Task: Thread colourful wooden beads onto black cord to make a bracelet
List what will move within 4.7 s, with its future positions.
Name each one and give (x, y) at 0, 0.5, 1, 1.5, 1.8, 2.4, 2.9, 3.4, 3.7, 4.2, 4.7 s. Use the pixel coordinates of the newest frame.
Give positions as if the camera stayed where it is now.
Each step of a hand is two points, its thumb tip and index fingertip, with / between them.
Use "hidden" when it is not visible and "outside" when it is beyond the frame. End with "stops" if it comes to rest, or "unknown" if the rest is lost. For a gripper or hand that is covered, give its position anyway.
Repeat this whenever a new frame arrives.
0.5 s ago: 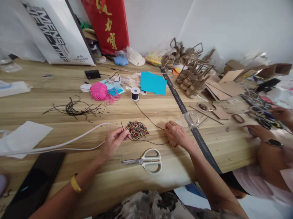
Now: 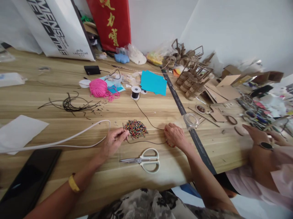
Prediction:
black cord: (158, 128) (161, 124) (158, 124) (161, 125) (163, 123) (165, 124) stops
left hand: (128, 132)/(128, 138) (129, 134)/(128, 141) (132, 135)/(131, 142) (131, 134)/(132, 139) (134, 138)/(135, 141) (136, 137)/(138, 140) (139, 140)/(137, 142) (140, 139)/(138, 142) (139, 140)/(136, 142) (139, 141)/(136, 144) (140, 142)/(137, 144)
right hand: (166, 130)/(166, 132) (168, 140)/(167, 136) (161, 138)/(159, 133) (151, 141)/(148, 142) (161, 139)/(160, 142) (136, 141)/(138, 140) (140, 146)/(139, 138) (140, 142)/(141, 142) (141, 141)/(142, 140) (144, 138)/(144, 140) (151, 132)/(152, 135)

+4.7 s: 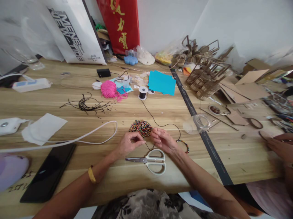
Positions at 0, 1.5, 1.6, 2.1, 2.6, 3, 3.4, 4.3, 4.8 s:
white-handled scissors: (146, 160) (146, 160) (146, 160) (146, 160) (146, 160) (146, 160) (146, 160) (146, 160) (144, 171)
left hand: (145, 142)/(142, 144) (143, 141)/(143, 144) (142, 142)/(142, 145) (142, 143)/(140, 147) (139, 149)/(135, 152) (144, 143)/(138, 147) (141, 143)/(135, 148) (137, 145)/(131, 148) (138, 145)/(132, 148)
right hand: (156, 132)/(158, 135) (145, 145)/(146, 137) (144, 145)/(146, 137) (144, 146)/(145, 138) (149, 139)/(151, 135) (142, 147)/(141, 146) (151, 140)/(150, 139) (159, 155)/(155, 150) (153, 175)/(146, 169)

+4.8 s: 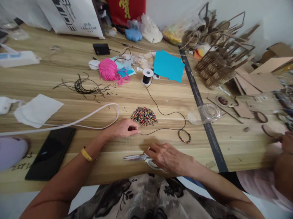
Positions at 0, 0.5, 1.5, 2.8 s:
left hand: (140, 133)/(134, 135) (143, 132)/(136, 135) (133, 108)/(136, 111) (142, 135)/(136, 138)
right hand: (154, 161)/(148, 156) (142, 137)/(143, 133) (161, 130)/(160, 129) (164, 133)/(164, 134)

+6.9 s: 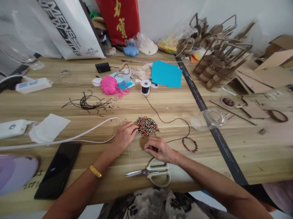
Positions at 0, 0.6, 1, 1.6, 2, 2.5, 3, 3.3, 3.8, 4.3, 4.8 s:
small dark wooden bead: hidden hidden hidden hidden (134, 129) (139, 134) (143, 143) (144, 144) stops
left hand: (137, 130)/(138, 129) (137, 128)/(138, 130) (132, 126)/(133, 127) (133, 129)/(136, 128) (132, 131)/(135, 130) (139, 135)/(138, 135) (143, 145)/(142, 143) (142, 145)/(144, 144) (143, 147)/(143, 143) stops
right hand: (145, 150)/(146, 152) (145, 150)/(146, 151) (145, 150)/(146, 151) (145, 150)/(146, 152) (145, 149)/(146, 151) (146, 148)/(147, 151) (147, 145)/(149, 146) (147, 145)/(148, 147) (146, 146)/(148, 147) stops

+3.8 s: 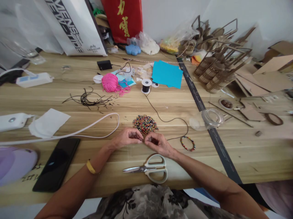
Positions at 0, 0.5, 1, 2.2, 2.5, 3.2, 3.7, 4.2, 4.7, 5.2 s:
left hand: (142, 144)/(142, 140) (142, 145)/(140, 141) (142, 146)/(141, 142) (143, 145)/(142, 143) (142, 145)/(141, 143) (143, 145)/(142, 144) (143, 146)/(141, 143) (143, 146)/(141, 145) (143, 146)/(141, 145) (139, 137)/(139, 137)
right hand: (145, 143)/(146, 144) (145, 144)/(146, 145) (144, 144)/(145, 146) (144, 144)/(145, 145) (145, 145)/(146, 146) (145, 145)/(145, 146) (143, 147)/(144, 145) (142, 147)/(144, 145) (142, 150)/(143, 146) (143, 145)/(144, 146)

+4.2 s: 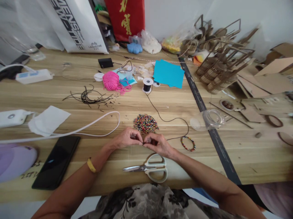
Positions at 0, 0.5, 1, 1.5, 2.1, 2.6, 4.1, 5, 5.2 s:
left hand: (143, 145)/(142, 144) (144, 145)/(142, 145) (140, 136)/(139, 136) (131, 119)/(132, 112) (136, 126)/(139, 115) (137, 126)/(140, 119) (140, 145)/(137, 147) (139, 139)/(135, 142) (138, 138)/(134, 142)
right hand: (143, 146)/(145, 144) (143, 149)/(144, 145) (144, 144)/(145, 146) (144, 145)/(145, 147) (144, 144)/(145, 146) (146, 143)/(146, 146) (144, 148)/(143, 147) (149, 141)/(148, 138) (151, 146)/(151, 142)

